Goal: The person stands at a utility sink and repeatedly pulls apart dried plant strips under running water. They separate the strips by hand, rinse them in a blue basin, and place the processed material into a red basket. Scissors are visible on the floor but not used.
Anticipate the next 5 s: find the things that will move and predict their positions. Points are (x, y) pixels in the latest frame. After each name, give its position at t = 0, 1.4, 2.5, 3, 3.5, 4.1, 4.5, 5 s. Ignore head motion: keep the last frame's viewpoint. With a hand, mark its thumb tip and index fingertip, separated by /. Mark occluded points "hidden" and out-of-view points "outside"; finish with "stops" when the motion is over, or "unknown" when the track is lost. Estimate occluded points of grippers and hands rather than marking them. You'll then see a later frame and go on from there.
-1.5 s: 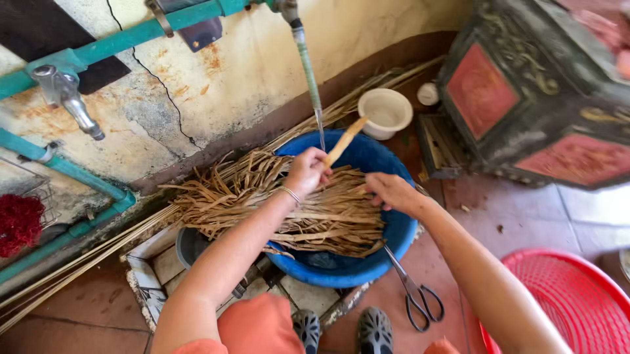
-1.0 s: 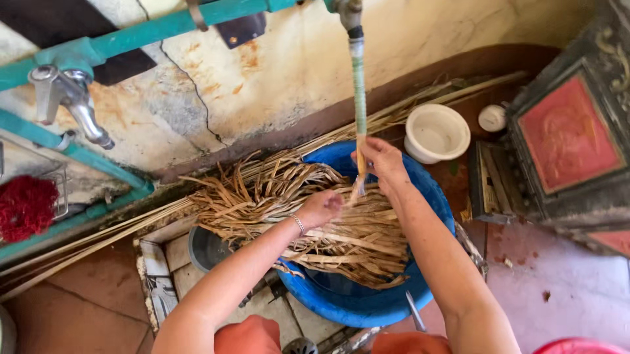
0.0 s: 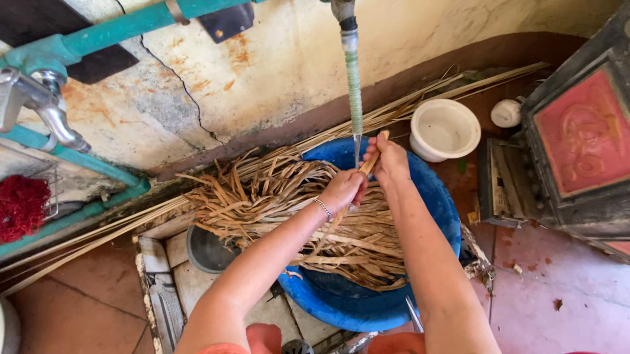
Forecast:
bunch of long tan dried plant strips: (356, 185) (373, 221) (352, 202) (340, 210) (333, 219) (389, 199) (414, 221) (424, 240)
left hand: (362, 176)/(366, 190) (310, 217)/(311, 211) (336, 238)/(331, 217) (360, 155)/(364, 151) (360, 163)/(363, 180) (368, 218)/(366, 221) (352, 255)/(348, 257) (299, 281)/(294, 284)
right hand: (385, 129)/(374, 136) (360, 155)/(352, 161) (362, 150)/(354, 148) (362, 144)/(354, 152) (377, 126)/(371, 135) (455, 133)/(445, 138) (513, 159)/(505, 166) (578, 184)/(560, 184)

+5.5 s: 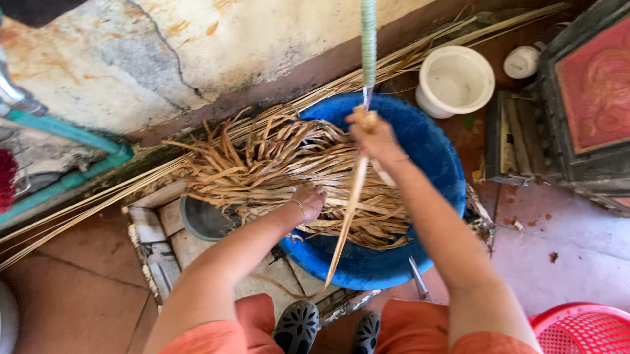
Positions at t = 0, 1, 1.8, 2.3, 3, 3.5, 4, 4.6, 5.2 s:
bunch of long tan dried plant strips: (352, 202) (360, 187) (356, 181) (397, 161) (421, 195) (381, 179) (374, 186) (356, 186) (364, 163)
left hand: (317, 206)/(327, 192) (315, 212)/(308, 212) (372, 122)/(373, 141) (373, 179)/(370, 190) (300, 245)/(294, 243) (299, 203)/(298, 204) (319, 193)/(318, 193) (329, 191)/(328, 191) (326, 198)/(327, 168)
right hand: (353, 125)/(351, 118) (378, 102)/(368, 102) (386, 83)/(376, 86) (476, 88)/(470, 89) (583, 126)/(576, 119) (387, 106)/(389, 106) (365, 130)/(365, 124) (351, 136)/(343, 147) (364, 107)/(360, 106)

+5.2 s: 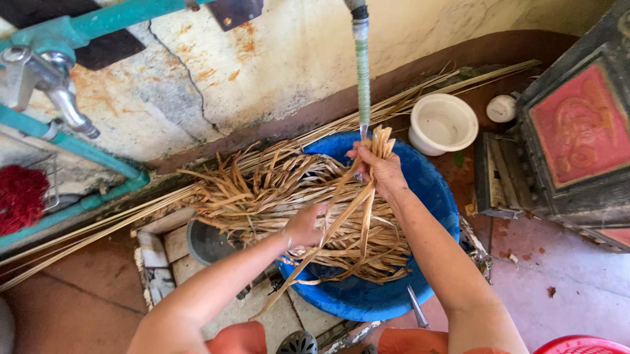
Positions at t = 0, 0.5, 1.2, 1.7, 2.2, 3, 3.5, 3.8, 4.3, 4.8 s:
bunch of long tan dried plant strips: (360, 197) (354, 196) (400, 203) (431, 234) (387, 210) (384, 222) (359, 221) (363, 199) stops
left hand: (325, 231)/(326, 202) (359, 151)/(361, 164) (351, 225)/(351, 228) (310, 271)/(302, 275) (308, 230)/(307, 227) (312, 228)/(316, 227) (335, 243)/(343, 243) (320, 247)/(326, 248) (317, 214)/(315, 206) (348, 166)/(352, 172)
right hand: (360, 147)/(356, 146) (360, 136)/(352, 142) (481, 140)/(470, 143) (559, 173)/(547, 171) (382, 162)/(377, 164) (354, 188)/(355, 194) (352, 171)/(345, 178) (360, 153)/(358, 151) (357, 151)/(358, 149) (366, 149)/(367, 141)

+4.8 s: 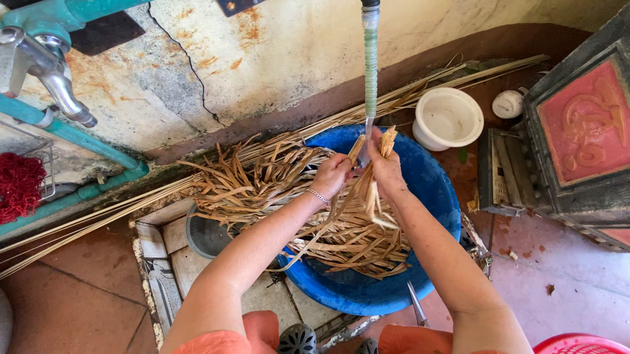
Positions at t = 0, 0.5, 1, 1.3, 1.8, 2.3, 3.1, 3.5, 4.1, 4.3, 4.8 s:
bunch of long tan dried plant strips: (368, 191) (363, 193) (383, 178) (408, 187) (423, 218) (452, 231) (385, 238) (356, 204) (353, 195) (354, 191) (356, 184)
left hand: (350, 160)/(355, 166) (360, 157)/(364, 162) (367, 182)/(368, 196) (354, 215)/(354, 221) (331, 261)/(322, 269) (293, 255)/(295, 251) (323, 203)/(322, 205) (318, 241)/(316, 239) (328, 180)/(326, 168) (340, 159)/(343, 165) (349, 159)/(352, 163)
right hand: (370, 143)/(371, 134) (363, 141)/(355, 146) (409, 125)/(403, 130) (452, 136)/(445, 138) (518, 162)/(512, 158) (547, 160)/(544, 163) (356, 200)/(355, 209) (355, 157)/(345, 161) (342, 157)/(338, 155) (348, 150)/(342, 145) (366, 132)/(360, 135)

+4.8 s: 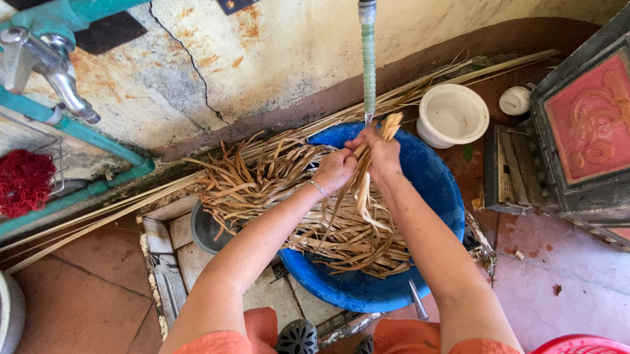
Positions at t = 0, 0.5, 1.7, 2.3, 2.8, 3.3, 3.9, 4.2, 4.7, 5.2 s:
bunch of long tan dried plant strips: (360, 182) (400, 176) (449, 224) (396, 230) (374, 199) (367, 193) (393, 181) (425, 193) (447, 227) (457, 229)
left hand: (353, 156)/(356, 161) (353, 203)/(352, 208) (322, 226)/(328, 216) (321, 180)/(323, 179) (326, 228)/(330, 221) (361, 159)/(360, 168) (378, 182)/(376, 193) (367, 215)/(363, 221) (331, 261)/(326, 259) (295, 261)/(297, 257)
right hand: (370, 129)/(364, 132) (430, 125)/(431, 124) (479, 139)/(475, 142) (363, 183)/(363, 192) (369, 148)/(368, 149) (361, 149)/(355, 148) (412, 125)/(411, 128) (474, 136)/(471, 138) (555, 171)/(550, 166) (575, 169)/(584, 157)

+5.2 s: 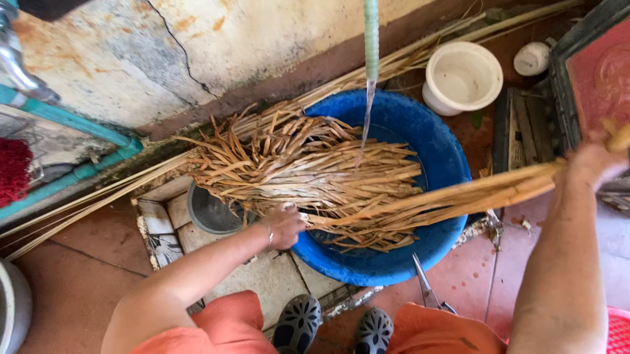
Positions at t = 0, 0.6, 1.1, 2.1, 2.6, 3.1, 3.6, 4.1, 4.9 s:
bunch of long tan dried plant strips: (463, 197) (429, 199) (384, 191) (376, 159) (372, 163) (397, 142) (437, 163) (456, 198) (452, 182)
left hand: (297, 234)/(298, 230) (328, 194)/(330, 185) (343, 199)/(342, 197) (361, 112)/(362, 116) (366, 113)/(365, 112) (376, 146)/(377, 156) (391, 189)/(388, 194) (348, 240)/(345, 238) (336, 199)/(342, 181)
right hand: (594, 130)/(605, 116) (408, 156)/(414, 148) (380, 152)/(369, 161) (367, 110)/(369, 113) (372, 95)/(368, 98) (417, 83)/(418, 82) (488, 106)/(482, 103) (573, 138)/(567, 135) (465, 126)/(470, 127)

